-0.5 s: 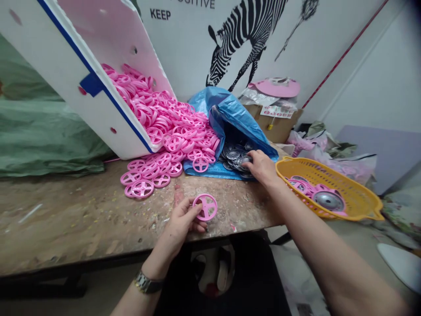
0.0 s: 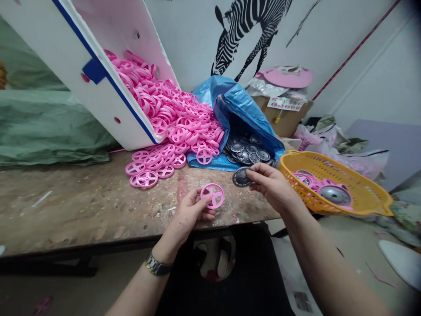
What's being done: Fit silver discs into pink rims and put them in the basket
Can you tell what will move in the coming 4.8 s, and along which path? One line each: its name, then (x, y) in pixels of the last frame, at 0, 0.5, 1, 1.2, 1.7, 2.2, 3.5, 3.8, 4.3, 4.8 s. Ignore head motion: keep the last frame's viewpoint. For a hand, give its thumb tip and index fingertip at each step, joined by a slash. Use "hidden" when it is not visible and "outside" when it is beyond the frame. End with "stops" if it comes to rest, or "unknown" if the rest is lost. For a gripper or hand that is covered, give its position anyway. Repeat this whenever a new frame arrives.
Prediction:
pink spoked rim: (212, 196) (225, 204) (229, 208) (231, 210) (228, 208) (237, 211) (310, 173) stops
silver disc: (243, 177) (226, 203) (229, 210) (230, 215) (228, 209) (237, 212) (311, 171) stops
pink spoked rim: (205, 156) (205, 156) (205, 156) (205, 156) (205, 156) (205, 156) (205, 156) (205, 156) (202, 156) (203, 172)
left hand: (215, 196)/(211, 195) (229, 206)/(225, 200) (229, 212)/(233, 209) (228, 212)/(233, 215) (228, 217)/(230, 200) (236, 220)/(236, 198) (218, 199)/(217, 189) (216, 196)/(214, 187) (207, 190)/(204, 184) (199, 186)/(192, 177)
right hand: (245, 173)/(249, 175) (228, 196)/(231, 195) (232, 209)/(231, 207) (232, 212)/(233, 215) (230, 212)/(230, 207) (239, 215)/(238, 212) (327, 166)/(340, 154) (269, 168)/(265, 164) (200, 162)/(206, 145) (201, 180)/(201, 161)

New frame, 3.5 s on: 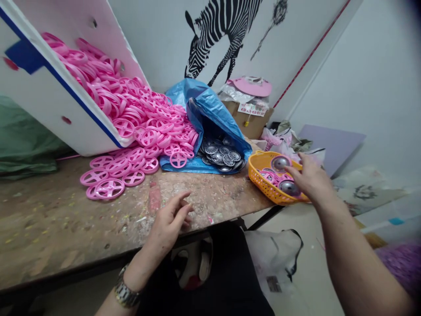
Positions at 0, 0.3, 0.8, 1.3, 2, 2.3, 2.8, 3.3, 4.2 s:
pink spoked rim: (178, 159) (178, 159) (176, 160) (176, 178) (178, 198) (179, 198) (186, 201) (193, 206) (200, 219)
silver disc: hidden hidden hidden hidden hidden (233, 163) (202, 190) (196, 207) (202, 219)
left hand: (192, 205)/(192, 194) (189, 202)/(189, 193) (180, 196)/(179, 190) (172, 192)/(165, 183) (179, 196)/(180, 194) (181, 195)/(180, 193) (192, 200)/(191, 193) (195, 209)/(198, 200) (201, 216)/(207, 212)
right hand: (284, 165)/(293, 155) (239, 169)/(236, 166) (175, 167)/(181, 150) (175, 186)/(175, 166) (228, 165)/(230, 163) (231, 160)/(230, 161) (207, 187)/(212, 189) (202, 205)/(203, 200) (203, 212)/(205, 215)

